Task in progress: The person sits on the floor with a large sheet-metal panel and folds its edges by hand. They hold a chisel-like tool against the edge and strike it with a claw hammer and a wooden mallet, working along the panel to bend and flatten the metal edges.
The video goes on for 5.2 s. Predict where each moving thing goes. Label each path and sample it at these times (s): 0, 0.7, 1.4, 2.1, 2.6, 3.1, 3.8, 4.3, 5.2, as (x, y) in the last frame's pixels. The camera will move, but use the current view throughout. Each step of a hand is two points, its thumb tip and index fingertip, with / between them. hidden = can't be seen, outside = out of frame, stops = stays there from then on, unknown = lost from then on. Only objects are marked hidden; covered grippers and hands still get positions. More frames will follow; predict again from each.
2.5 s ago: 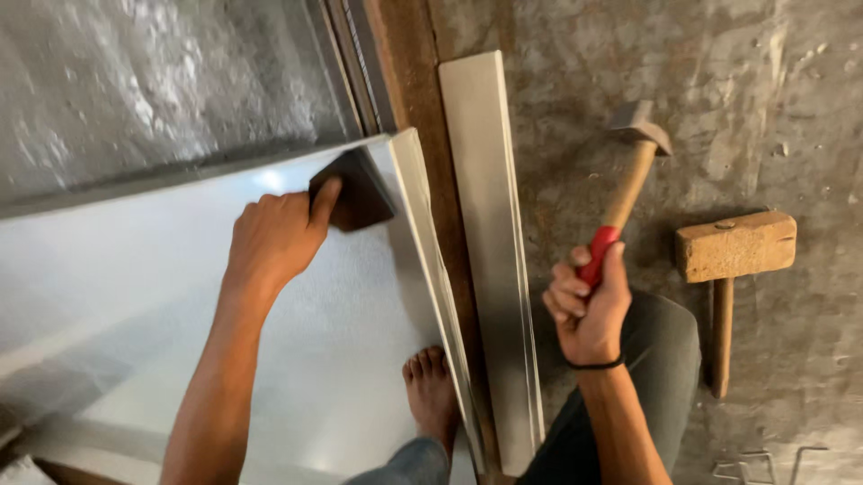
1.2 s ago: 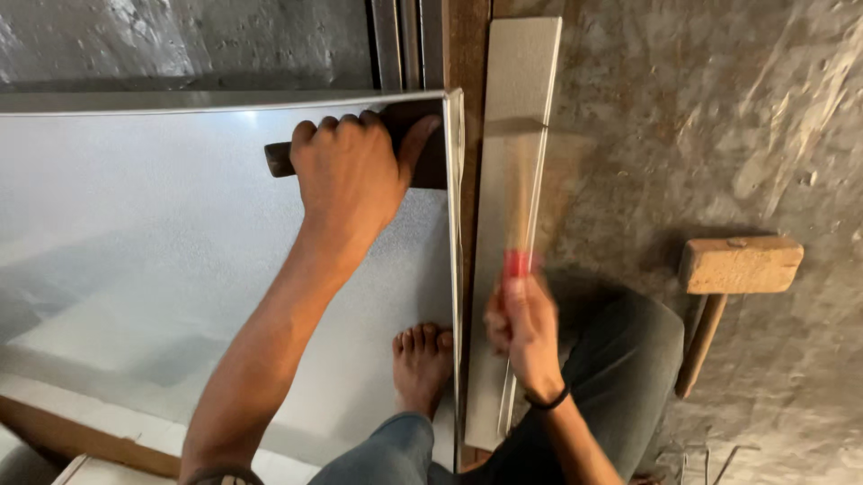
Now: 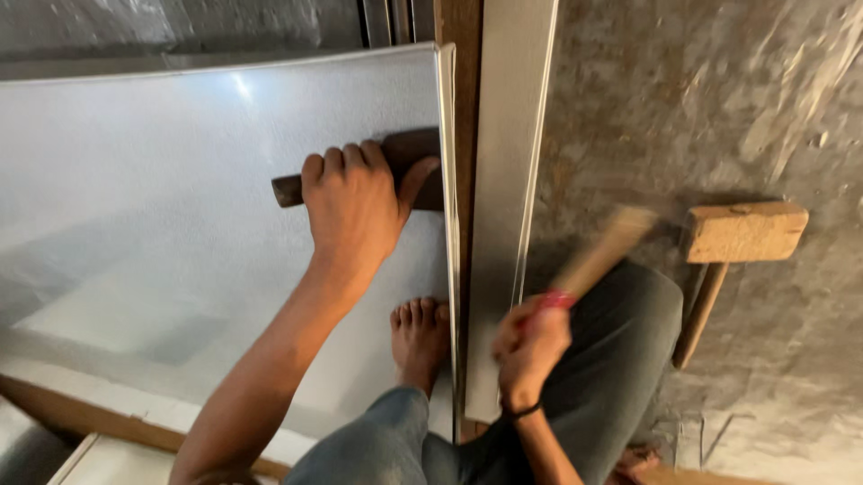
claw hammer with red grip: (593, 264) (593, 240) (691, 207) (653, 175) (653, 73) (515, 145) (749, 297) (592, 425) (586, 434)
dark wide-blade chisel: (364, 179) (366, 166) (361, 117) (356, 97) (354, 105) (342, 116) (392, 142) (410, 311) outside
left hand: (428, 160)/(369, 179) (425, 150)/(367, 185) (423, 86)/(366, 138) (430, 56)/(371, 107) (427, 60)/(370, 114) (413, 82)/(365, 114) (430, 127)/(387, 130) (460, 255)/(447, 243) outside
right hand: (545, 300)/(518, 308) (585, 289)/(550, 288) (616, 256)/(581, 260) (582, 211)/(545, 220) (639, 132)/(587, 164) (548, 179)/(523, 218) (707, 368)/(697, 350) (579, 447)/(591, 430) (573, 440)/(593, 417)

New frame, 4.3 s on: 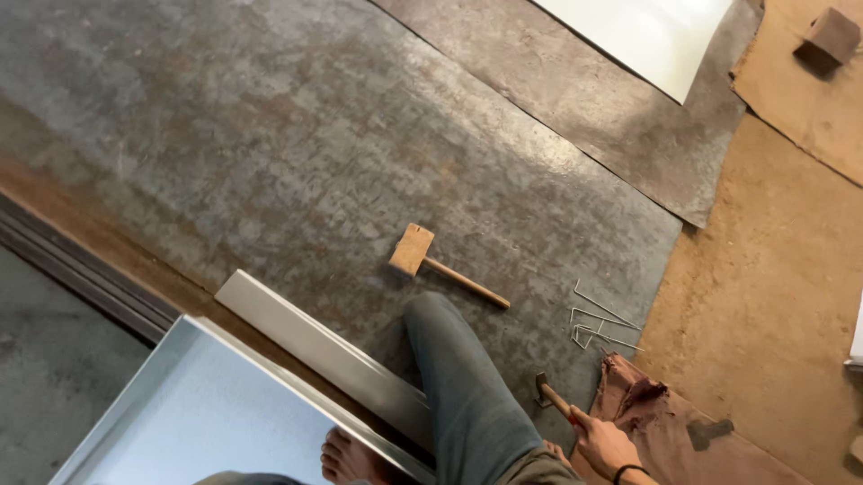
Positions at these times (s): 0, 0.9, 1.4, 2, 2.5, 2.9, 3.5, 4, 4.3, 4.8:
claw hammer with red grip: (561, 404) (544, 406) outside outside outside outside outside outside outside outside
dark wide-blade chisel: (275, 422) outside outside outside outside outside outside outside outside outside
left hand: (350, 419)/(339, 425) (444, 461)/outside outside outside outside outside outside outside outside outside
right hand: (575, 424)/(571, 408) (546, 419)/(532, 393) outside outside outside outside outside outside outside outside

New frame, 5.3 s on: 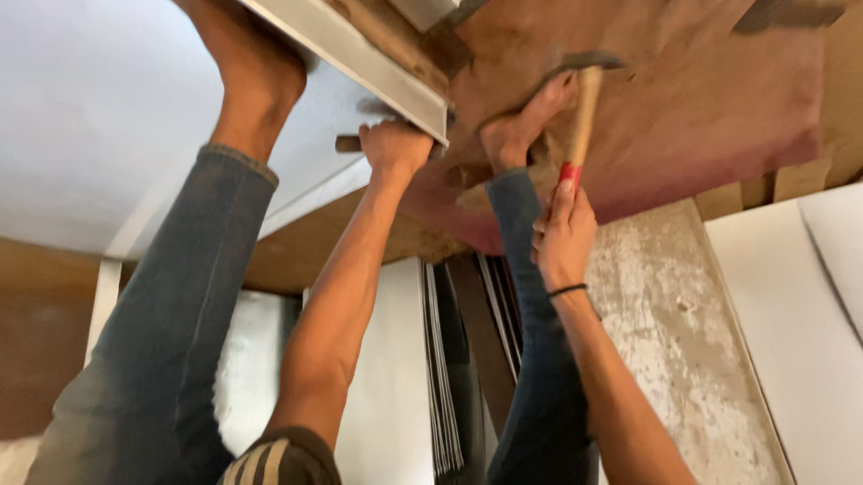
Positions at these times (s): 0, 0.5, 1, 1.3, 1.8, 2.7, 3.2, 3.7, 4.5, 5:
claw hammer with red grip: (580, 135) (518, 152) (504, 199) (591, 120) (629, 31) outside (554, 7) (507, 61) outside outside
dark wide-blade chisel: (391, 143) (385, 146) (378, 143) (365, 133) (377, 160) (355, 95) (360, 88) (353, 87) (356, 75) (346, 66)
left hand: (430, 123)/(408, 134) (419, 124)/(403, 146) (408, 131)/(362, 126) (397, 128)/(361, 125) (398, 134)/(371, 126) (385, 85)/(353, 94) (402, 113)/(360, 88) (407, 79)/(373, 107) (389, 48)/(368, 89) (363, 33)/(348, 73)
right hand: (541, 182)/(526, 207) (521, 200)/(516, 221) (509, 232)/(489, 252) (588, 168)/(569, 192) (651, 38)/(672, 15) (652, 7)/outside (586, 41)/(571, 49) (568, 70)/(561, 82) (594, 16)/(575, 30) (632, 17)/(594, 19)

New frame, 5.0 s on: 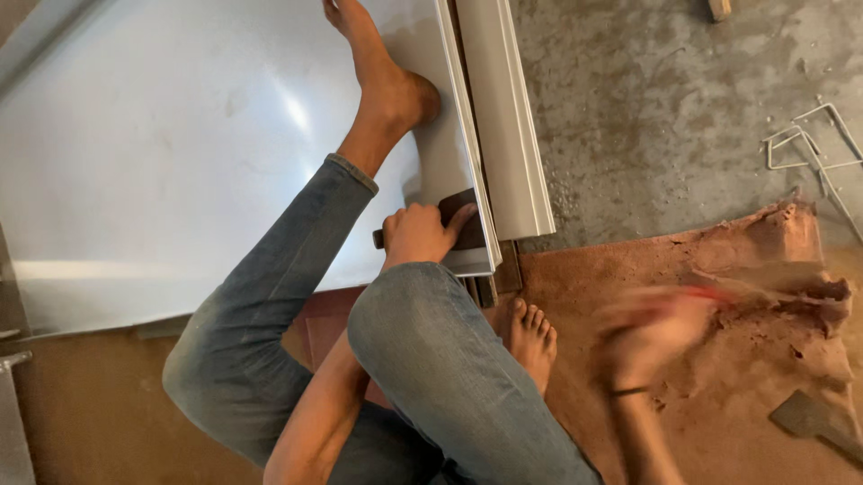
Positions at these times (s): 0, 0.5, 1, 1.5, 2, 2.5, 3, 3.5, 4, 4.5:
claw hammer with red grip: (728, 292) (600, 240) (537, 240) (736, 277) (573, 288) (687, 291) (621, 300) (593, 358) (596, 297) (541, 287)
dark wide-blade chisel: (436, 226) (426, 203) (429, 205) (436, 233) (436, 243) (441, 240) (438, 242) (438, 250) (453, 177) (456, 176)
large sheet-metal panel: (236, 155) (236, 155) (236, 155) (236, 155) (236, 155) (236, 155) (236, 155) (236, 155) (260, 132) (266, 127)
left hand: (469, 209)/(428, 238) (464, 182)/(423, 205) (467, 184)/(430, 209) (477, 219)/(437, 249) (478, 228)/(433, 248) (484, 229)/(436, 247) (485, 232)/(438, 246) (468, 239)/(436, 242) (497, 186)/(442, 177) (501, 188)/(444, 183)
right hand: (685, 301)/(647, 297) (599, 273)/(582, 291) (584, 265)/(570, 277) (635, 299)/(609, 308) (608, 315)/(591, 330) (645, 321)/(620, 349) (608, 334)/(590, 362) (612, 389)/(594, 405) (585, 308)/(561, 316) (543, 287)/(519, 296)

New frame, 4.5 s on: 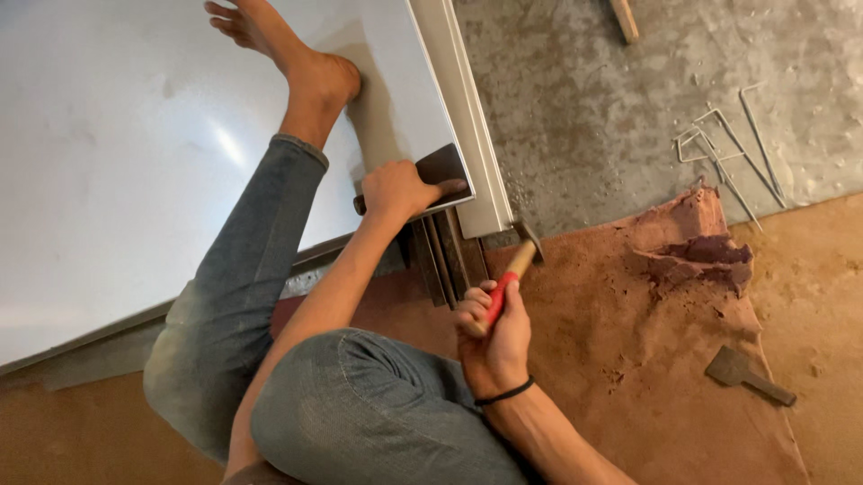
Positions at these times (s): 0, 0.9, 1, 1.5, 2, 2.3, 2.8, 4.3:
claw hammer with red grip: (512, 273) (516, 236) (558, 270) (632, 362) hidden hidden hidden (645, 363)
dark wide-blade chisel: (421, 182) (415, 183) (414, 198) (407, 262) (414, 283) (394, 248) (348, 77) (376, 162)
wooden mallet: (624, 20) (624, 20) (624, 20) (624, 20) outside outside outside (527, 106)
large sheet-metal panel: (216, 141) (198, 139) (202, 144) (207, 155) stops
left hand: (464, 190)/(408, 189) (457, 192)/(409, 190) (456, 207)/(408, 204) (445, 268)/(402, 271) (452, 269)/(407, 282) (415, 221)/(381, 267) (383, 49)/(348, 91) (410, 146)/(380, 184)
right hand: (514, 274)/(494, 283) (527, 320)/(526, 324) (557, 339)/(565, 338) (631, 315)/(659, 300) (590, 16)/outside (546, 109)/(557, 104) (593, 128)/(559, 135) (583, 222)/(555, 246)

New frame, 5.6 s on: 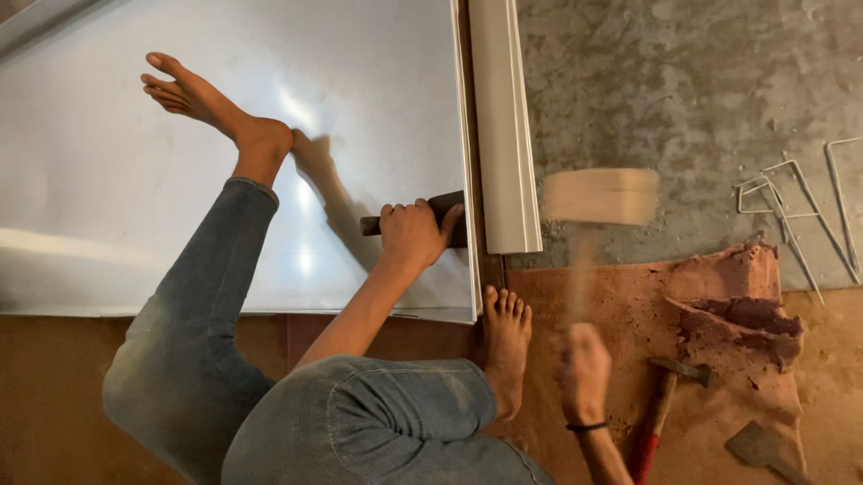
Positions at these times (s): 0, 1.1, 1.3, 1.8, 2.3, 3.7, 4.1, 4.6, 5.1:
dark wide-blade chisel: (421, 222) (422, 257) (419, 244) (404, 180) (415, 152) (395, 64) (404, 47) (398, 52) (405, 79)
wooden mallet: (596, 222) (610, 272) (547, 269) (639, 193) (617, 165) (587, 41) (706, 40) (508, 51) (749, 83)
left hand: (461, 210)/(425, 227) (464, 238)/(427, 262) (450, 218)/(417, 244) (445, 152)/(416, 176) (451, 119)/(425, 148) (437, 24)/(402, 7) (434, 2)/outside (430, 14)/outside (439, 44)/(419, 18)
right hand: (584, 326)/(572, 334) (561, 366)/(543, 387) (559, 356)/(543, 383) (590, 289)/(557, 299) (586, 257)/(559, 269) (573, 149)/(548, 165) (584, 134)/(558, 148) (550, 135)/(528, 163) (588, 159)/(558, 172)

